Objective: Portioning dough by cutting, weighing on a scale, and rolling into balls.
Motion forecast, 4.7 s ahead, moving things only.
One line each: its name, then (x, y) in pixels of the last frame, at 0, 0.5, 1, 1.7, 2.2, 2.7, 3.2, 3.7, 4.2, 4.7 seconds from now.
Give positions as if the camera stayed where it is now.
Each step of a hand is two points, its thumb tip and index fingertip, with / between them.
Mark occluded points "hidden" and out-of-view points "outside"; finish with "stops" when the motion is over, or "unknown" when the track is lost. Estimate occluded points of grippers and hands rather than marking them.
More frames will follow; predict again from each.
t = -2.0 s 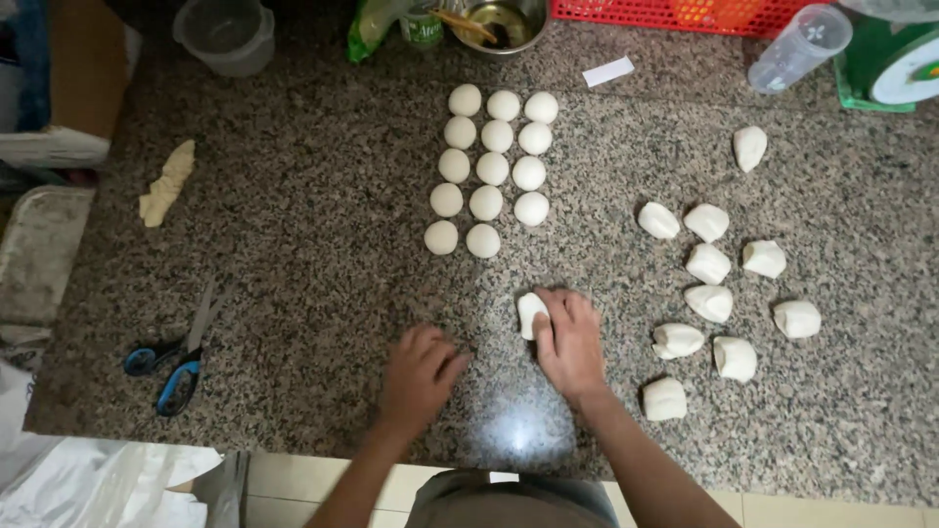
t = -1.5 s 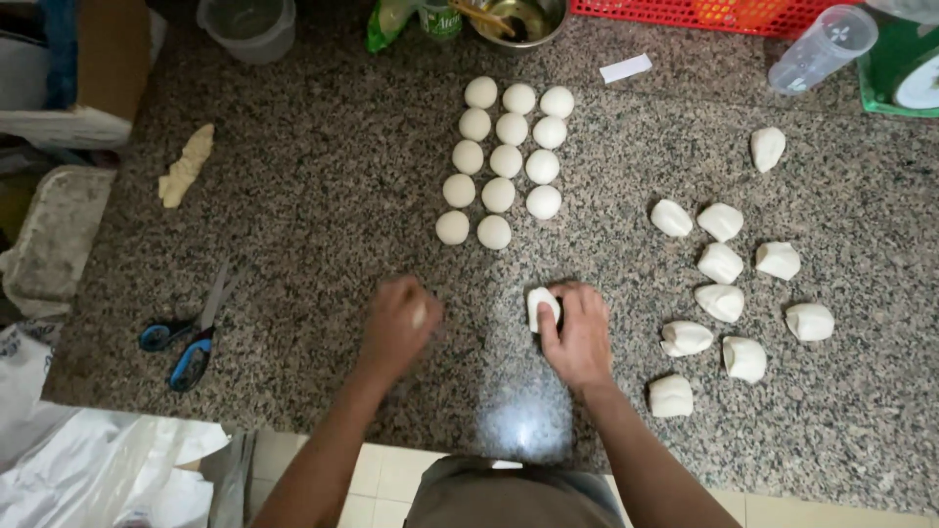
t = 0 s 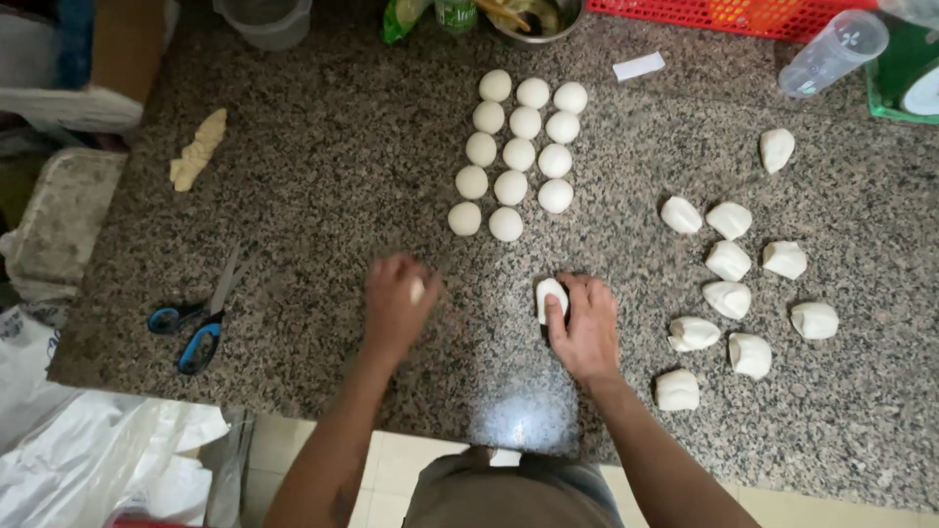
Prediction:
white dough piece: (414, 290) (419, 306) (424, 322) (546, 251) (553, 227) stops
white dough piece: (550, 299) (552, 300) (550, 301) (554, 300) (550, 303) (457, 328) (446, 319) (434, 310) (423, 302) (445, 276)
white dough piece: (694, 333) (694, 333) (694, 333) (694, 333) (694, 333) (694, 333) (694, 333) (671, 336) (545, 294) (546, 293)
left hand: (438, 272)/(421, 284) (465, 265)/(449, 285) (455, 306)/(438, 314) (564, 266)/(564, 228) (533, 265)/(527, 236) (431, 287)/(423, 270) (490, 293)/(467, 311) (481, 321)/(462, 333) (443, 285)/(431, 294) (473, 262)/(453, 278)
right hand: (548, 298)/(558, 278) (548, 298)/(557, 278) (547, 298)/(557, 279) (550, 298)/(557, 285) (547, 300)/(558, 292) (471, 306)/(477, 294) (577, 295)/(572, 270) (665, 350)/(679, 339) (547, 301)/(550, 277) (552, 296)/(550, 281)

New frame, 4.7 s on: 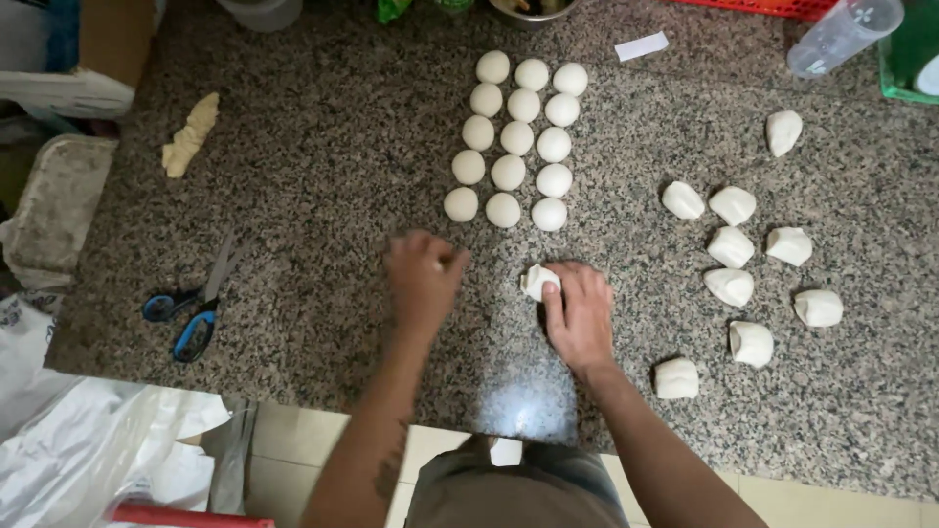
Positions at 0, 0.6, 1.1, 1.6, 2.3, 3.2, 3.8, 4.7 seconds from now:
white dough piece: (437, 264) (442, 309) (428, 265) (437, 254) (450, 238) stops
white dough piece: (540, 282) (542, 284) (542, 284) (542, 284) (539, 286) (579, 311) (609, 329) hidden
white dough piece: (675, 378) (675, 378) (675, 378) (675, 378) (675, 378) (679, 397) (667, 301) (663, 300)
left hand: (466, 250)/(445, 265) (463, 293)/(452, 309) (453, 247)/(438, 260) (488, 310)/(469, 319) (462, 248)/(453, 214) (655, 303)/(641, 291) (606, 291)/(590, 282) (584, 290)/(572, 281)
right hand: (547, 285)/(545, 269) (548, 287)/(552, 263) (545, 286)/(550, 262) (546, 287)/(550, 262) (535, 288)/(542, 274) (667, 409)/(668, 388) (664, 300)/(668, 280) (664, 297)/(663, 274)

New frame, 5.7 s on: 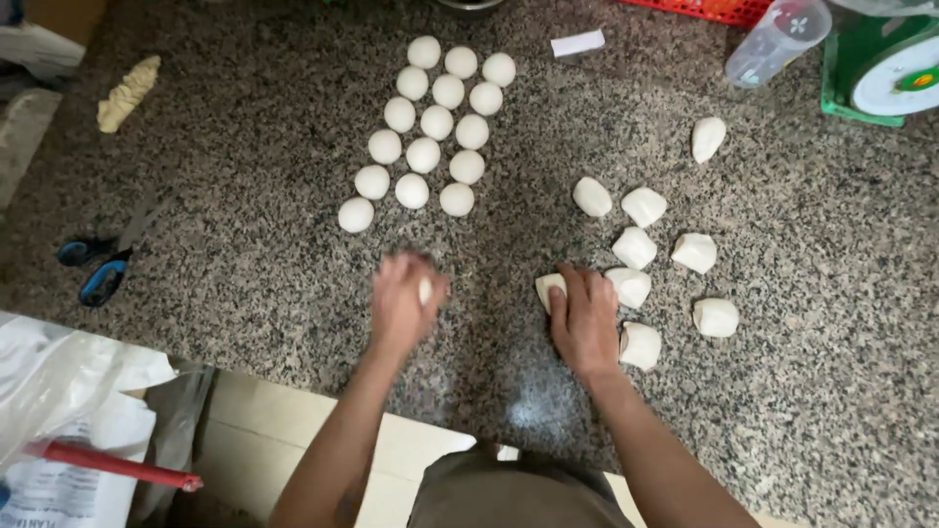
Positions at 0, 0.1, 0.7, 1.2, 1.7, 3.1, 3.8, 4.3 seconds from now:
white dough piece: (423, 290) (436, 274) (426, 314) (415, 272) hidden (398, 221) stops
white dough piece: (550, 290) (552, 290) (552, 291) (551, 291) (550, 292) (552, 292) (493, 289) (452, 287)
left hand: (450, 275)/(433, 282) (462, 253)/(448, 266) (454, 287)/(440, 297) (444, 258)/(423, 260) (465, 308)/(451, 313) (418, 239)/(392, 201) (504, 313)/(508, 315) (475, 269)/(461, 277)
right hand: (552, 289)/(557, 265) (553, 288)/(558, 265) (554, 291)/(558, 267) (553, 289)/(559, 266) (553, 290)/(558, 267) (545, 291)/(557, 275) (532, 296)/(527, 281) (582, 274)/(599, 278)

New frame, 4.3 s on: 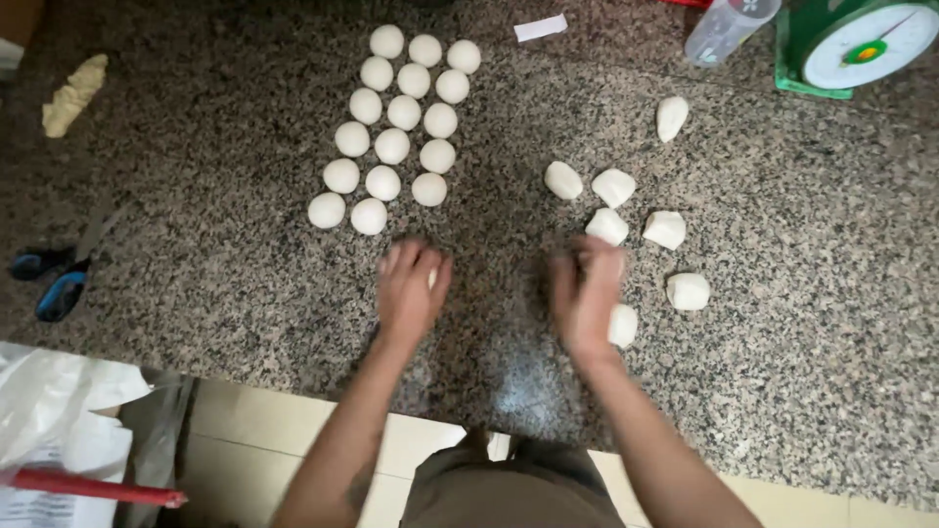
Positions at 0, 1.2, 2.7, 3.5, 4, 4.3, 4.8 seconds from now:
white dough piece: (430, 277) (404, 271) (393, 291) (408, 254) (415, 221) stops
white dough piece: hidden (511, 271) (511, 274) (509, 272) (509, 273) (504, 302) hidden
left hand: (452, 258)/(439, 267) (424, 247)/(411, 266) (417, 270)/(404, 279) (427, 257)/(412, 222) (430, 283)/(412, 245) (436, 296)/(424, 269) (535, 299)/(517, 303)
right hand: (558, 256)/(575, 259) (511, 274)/(523, 249) (513, 272)/(523, 251) (513, 268)/(521, 251) (502, 277)/(520, 263) (500, 292)/(509, 286) (596, 344)/(615, 322)

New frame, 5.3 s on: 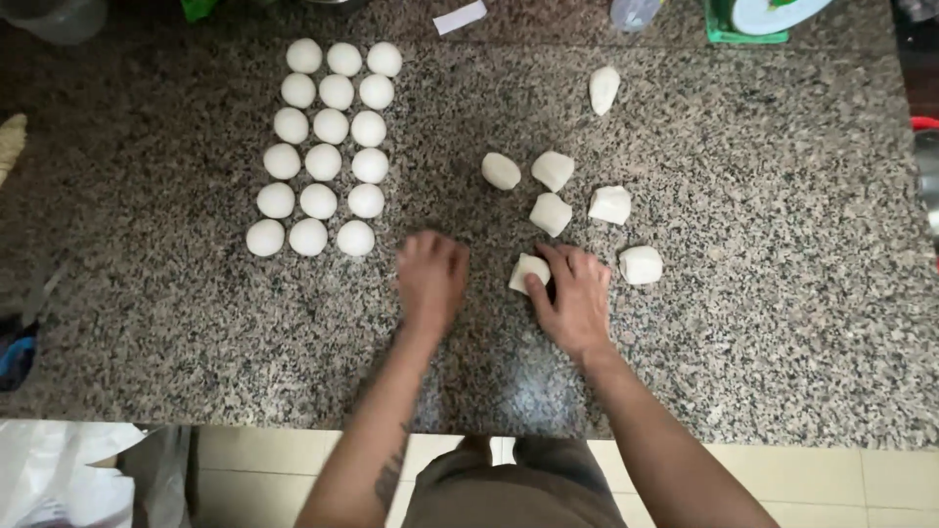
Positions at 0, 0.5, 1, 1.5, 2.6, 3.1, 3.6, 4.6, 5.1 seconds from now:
white dough piece: hidden hidden (436, 304) hidden (418, 291) (335, 282) (249, 273) stops
white dough piece: (550, 214) (550, 214) (550, 214) (550, 214) (550, 214) (550, 214) (550, 214) (550, 214) (523, 268)
left hand: (463, 246)/(454, 265) (489, 297)/(476, 313) (456, 289)/(444, 295) (470, 269)/(456, 283) (443, 276)/(425, 280) (456, 335)/(442, 325) (261, 275)/(227, 249) (503, 323)/(489, 328) (451, 288)/(434, 295)
right hand: (526, 279)/(539, 249) (525, 281)/(535, 257) (523, 278)/(532, 256) (523, 277)/(537, 248) (522, 274)/(539, 244) (524, 274)/(540, 246) (524, 272)/(540, 244) (559, 228)/(575, 210) (513, 267)/(533, 254)

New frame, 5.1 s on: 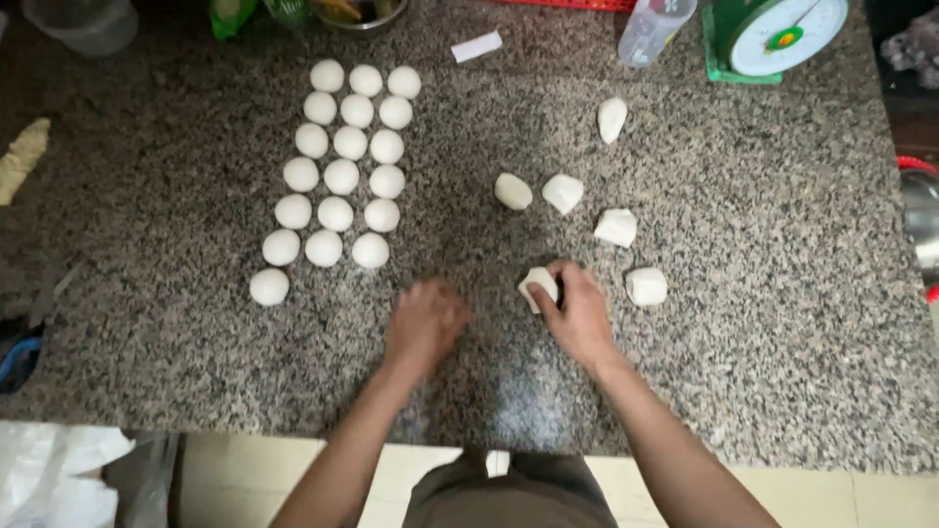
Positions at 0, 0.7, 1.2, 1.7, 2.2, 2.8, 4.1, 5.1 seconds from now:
white dough piece: hidden hidden (445, 310) hidden hidden (427, 298) (312, 285) (313, 287)
left hand: (466, 305)/(448, 311) (490, 328)/(474, 338) (469, 290)/(450, 308) (482, 271)/(461, 286) (492, 320)/(475, 338) (453, 286)/(434, 292) (325, 286)/(300, 258) (494, 324)/(480, 321)
right hand: (528, 286)/(547, 274) (528, 289)/(546, 267) (529, 288)/(545, 270) (531, 289)/(546, 269) (531, 289)/(545, 272) (531, 288)/(546, 268) (532, 286)/(547, 269) (543, 249)/(544, 243)

